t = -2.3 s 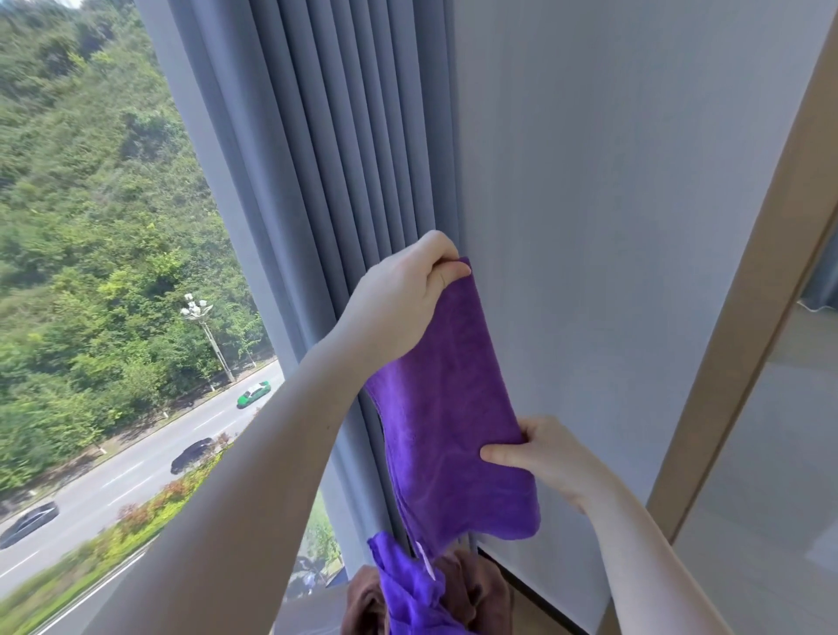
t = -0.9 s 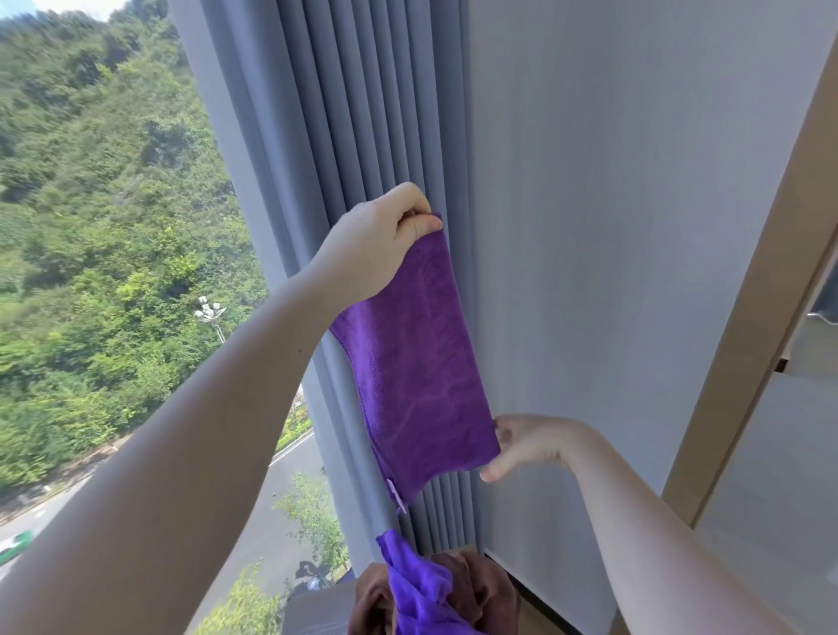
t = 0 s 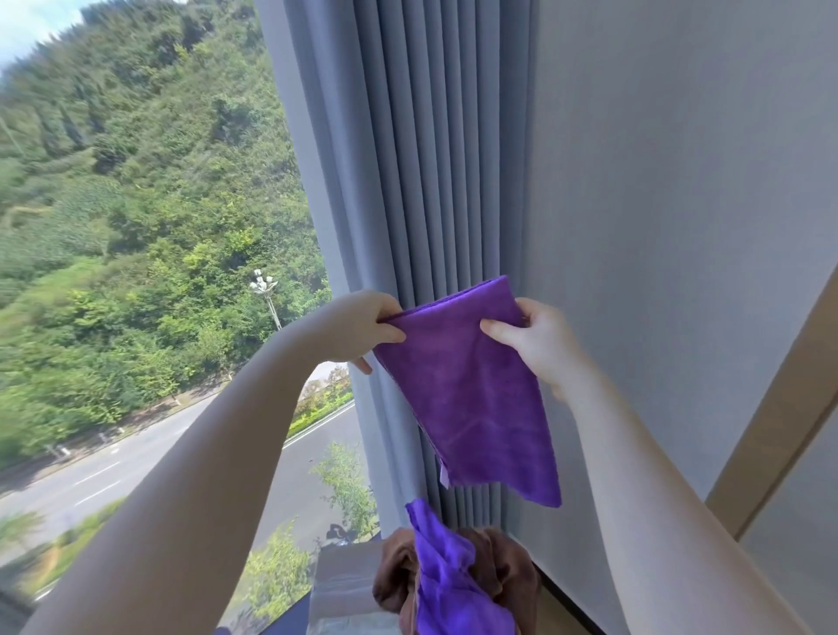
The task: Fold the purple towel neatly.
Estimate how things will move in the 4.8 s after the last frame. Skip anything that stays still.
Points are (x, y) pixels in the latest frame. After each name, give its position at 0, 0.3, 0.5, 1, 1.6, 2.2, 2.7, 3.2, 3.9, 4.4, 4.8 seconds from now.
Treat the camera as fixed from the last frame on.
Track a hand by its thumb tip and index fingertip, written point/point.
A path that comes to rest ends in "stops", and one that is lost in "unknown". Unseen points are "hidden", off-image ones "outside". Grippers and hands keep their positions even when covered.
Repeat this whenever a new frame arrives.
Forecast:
purple towel: (471, 386) (430, 419) (385, 471) outside outside outside (330, 633) outside outside stops
purple towel: (452, 587) (452, 587) (452, 587) (452, 587) (452, 587) (452, 587) (452, 587) (452, 587) (452, 587) (399, 591) (362, 622)
left hand: (397, 334)/(400, 338) (356, 361)/(365, 357) (306, 406)/(316, 408) (171, 557)/(181, 563) outside (276, 560)/(285, 553) (292, 538)/(307, 534) (321, 538)/(332, 530) (379, 526)/(388, 522) (415, 570)/(419, 571) (412, 562)/(416, 561)
right hand: (482, 322)/(482, 320) (459, 345)/(455, 337) (416, 386)/(410, 377) (309, 539)/(299, 522) (321, 634)/(316, 625) (358, 540)/(358, 540) (376, 535)/(370, 537) (373, 536)/(381, 531) (425, 512)/(424, 506) (443, 596)/(445, 586) (437, 580)/(440, 583)

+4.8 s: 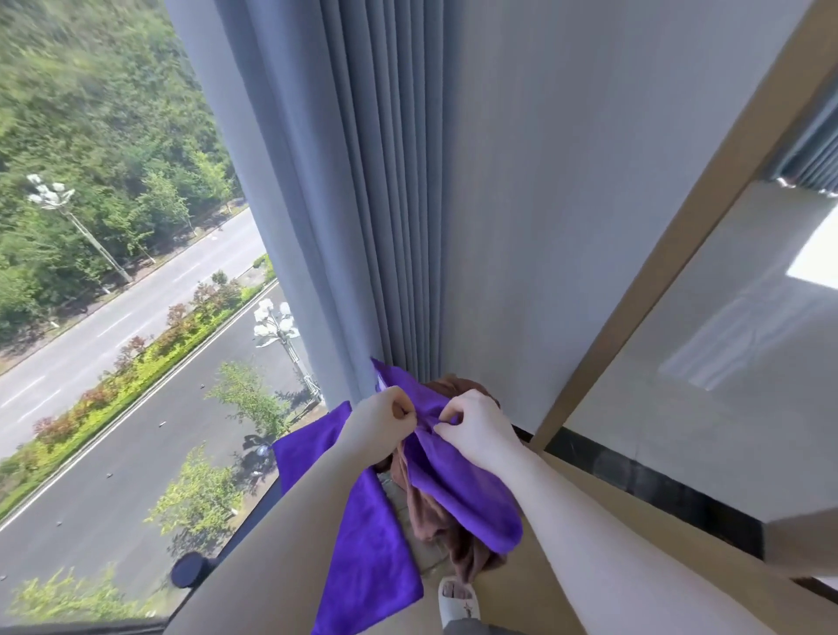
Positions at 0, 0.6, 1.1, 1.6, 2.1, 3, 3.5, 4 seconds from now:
purple towel: (452, 471) (458, 464) (454, 449) (449, 406) (449, 336) (495, 385) (500, 344) (493, 320)
left hand: (408, 419)/(411, 417) (433, 384)/(438, 385) (441, 364)/(449, 366) (459, 297)/(466, 298) (409, 182)/(416, 178) (470, 327)/(476, 305) (449, 443)/(468, 430) (480, 358)/(473, 364)
right hand: (436, 425)/(439, 427) (468, 425)/(467, 419) (497, 417)/(483, 407) (525, 402)/(508, 388) (539, 343)/(529, 352) (557, 227)/(531, 252) (573, 195)/(525, 197) (616, 166)/(578, 163)

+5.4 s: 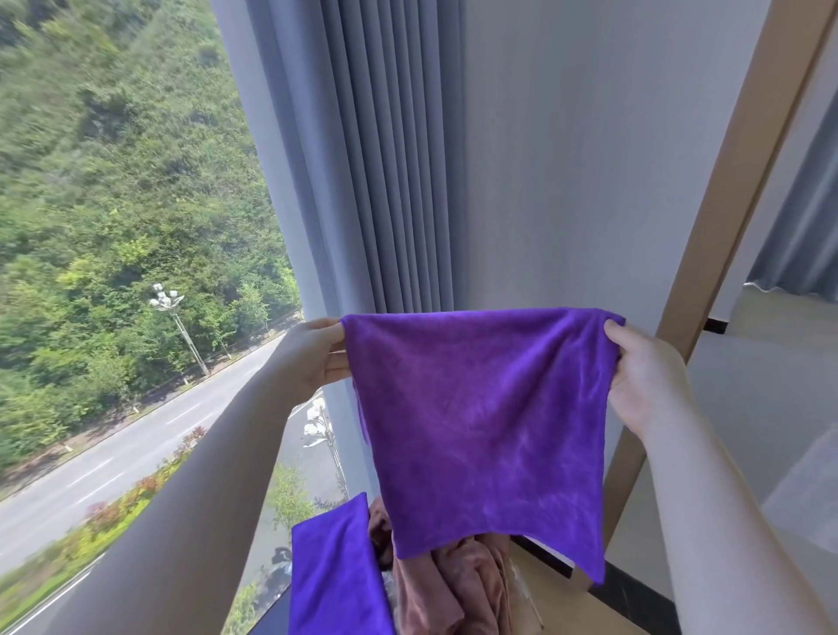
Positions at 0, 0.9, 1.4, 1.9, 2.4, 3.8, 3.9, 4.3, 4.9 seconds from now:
purple towel: (484, 426) (473, 422) (451, 423) (457, 419) (457, 401) (483, 411) (490, 413) (473, 437) (471, 413)
left hand: (357, 330)/(364, 331) (355, 324)/(363, 317) (307, 328)/(321, 331) (319, 339)/(320, 332) (319, 324)/(323, 324) (352, 346)/(357, 331) (359, 350)/(362, 336) (379, 351)/(383, 337) (481, 339)/(479, 329)
right hand: (599, 327)/(585, 326) (606, 355)/(591, 334) (578, 340)/(574, 330) (578, 336)/(582, 326) (587, 326)/(585, 332) (617, 323)/(610, 327) (612, 327)/(608, 333) (569, 348)/(565, 338) (525, 354)/(491, 337)

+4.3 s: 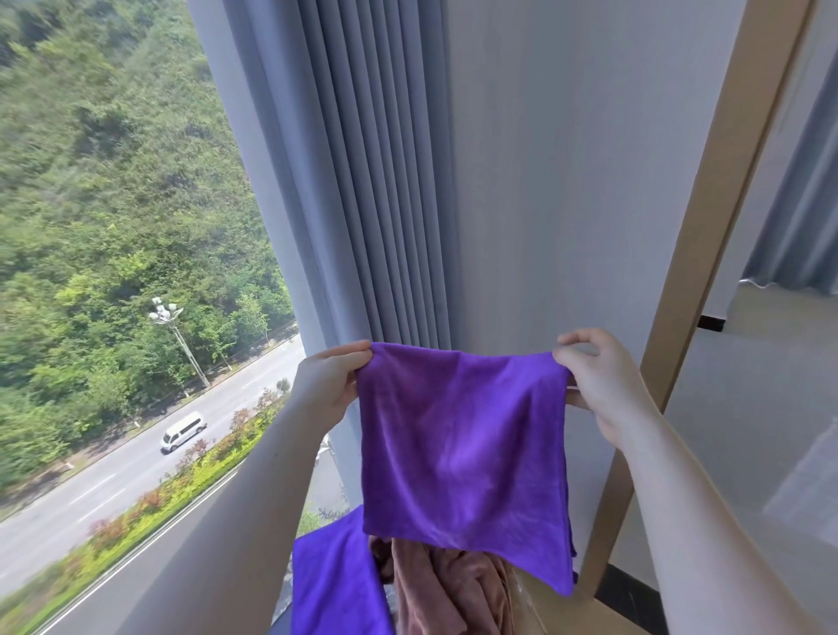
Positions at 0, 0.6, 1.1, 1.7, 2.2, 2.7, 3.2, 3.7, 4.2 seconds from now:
purple towel: (466, 448) (462, 424) (469, 438) (474, 438) (442, 434) (449, 414) (471, 398) (489, 400) (493, 413)
left hand: (370, 363)/(374, 349) (470, 350)/(467, 340) (471, 354)/(477, 353) (455, 341)/(463, 343) (417, 350)/(422, 353) (396, 332)/(398, 335) (399, 313)/(402, 317) (407, 304)/(406, 300) (447, 331)/(441, 299)
right hand: (558, 356)/(554, 346) (514, 364)/(479, 348) (491, 376)/(472, 353) (480, 417)/(491, 408) (488, 412)/(500, 415) (493, 359)/(529, 369) (507, 318)/(527, 318) (542, 296)/(536, 302) (495, 308)/(488, 313)

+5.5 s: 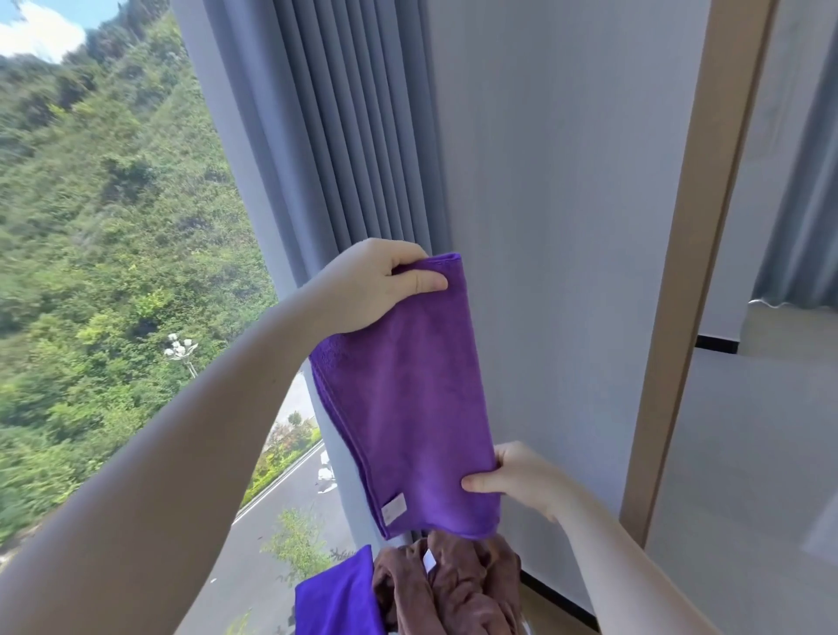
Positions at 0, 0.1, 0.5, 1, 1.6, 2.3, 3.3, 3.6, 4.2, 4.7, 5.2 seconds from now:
purple towel: (412, 399) (407, 393) (395, 380) (372, 396) (355, 434) (276, 599) outside outside outside outside outside
left hand: (443, 274)/(425, 291) (434, 267)/(417, 282) (415, 258)/(395, 278) (395, 268)/(376, 289) (293, 403)/(287, 397) (221, 524)/(222, 519) outside outside (275, 599)/(278, 595) (277, 563)/(286, 561) (290, 570)/(297, 570)
right hand: (462, 486)/(456, 471) (460, 490)/(453, 476) (466, 487)/(465, 485) (392, 348)/(387, 332) (353, 359)/(351, 356) (300, 509)/(293, 507) outside outside (330, 569)/(339, 580) (335, 546)/(339, 549) (355, 544)/(362, 544)

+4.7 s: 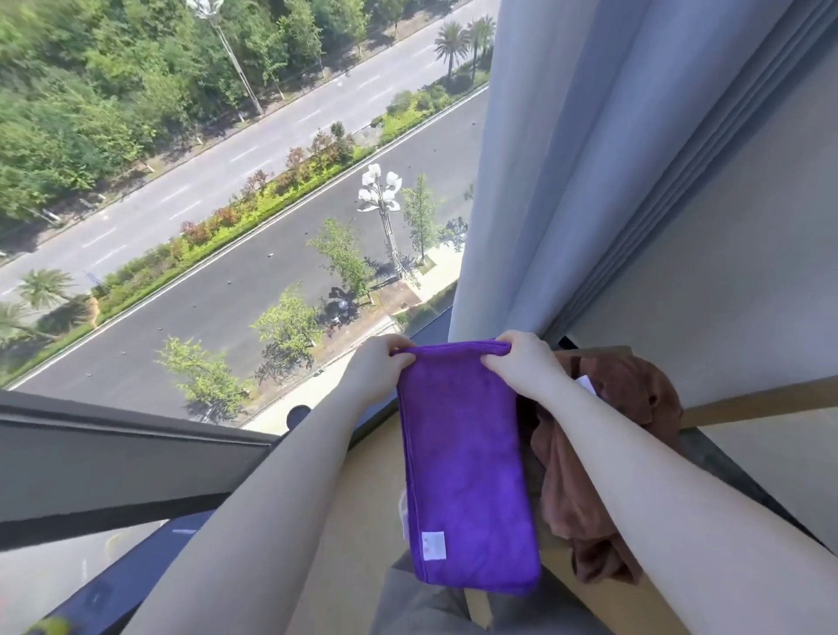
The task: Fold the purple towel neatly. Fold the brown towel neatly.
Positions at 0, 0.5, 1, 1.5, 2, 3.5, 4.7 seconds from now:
purple towel: (465, 465) (462, 449) (468, 444) (468, 450) (493, 476) stops
brown towel: (570, 478) (570, 478) (570, 478) (570, 478) (570, 478) (588, 422) (764, 405)
left hand: (410, 354)/(419, 352) (411, 349)/(417, 349) (417, 347)/(424, 349) (411, 345)/(416, 348) (472, 353)/(471, 359) (599, 378)/(608, 368) outside
right hand: (486, 356)/(488, 358) (490, 343)/(495, 342) (503, 341)/(509, 344) (502, 341)/(503, 348) (564, 358)/(555, 358) (626, 472)/(623, 444) outside

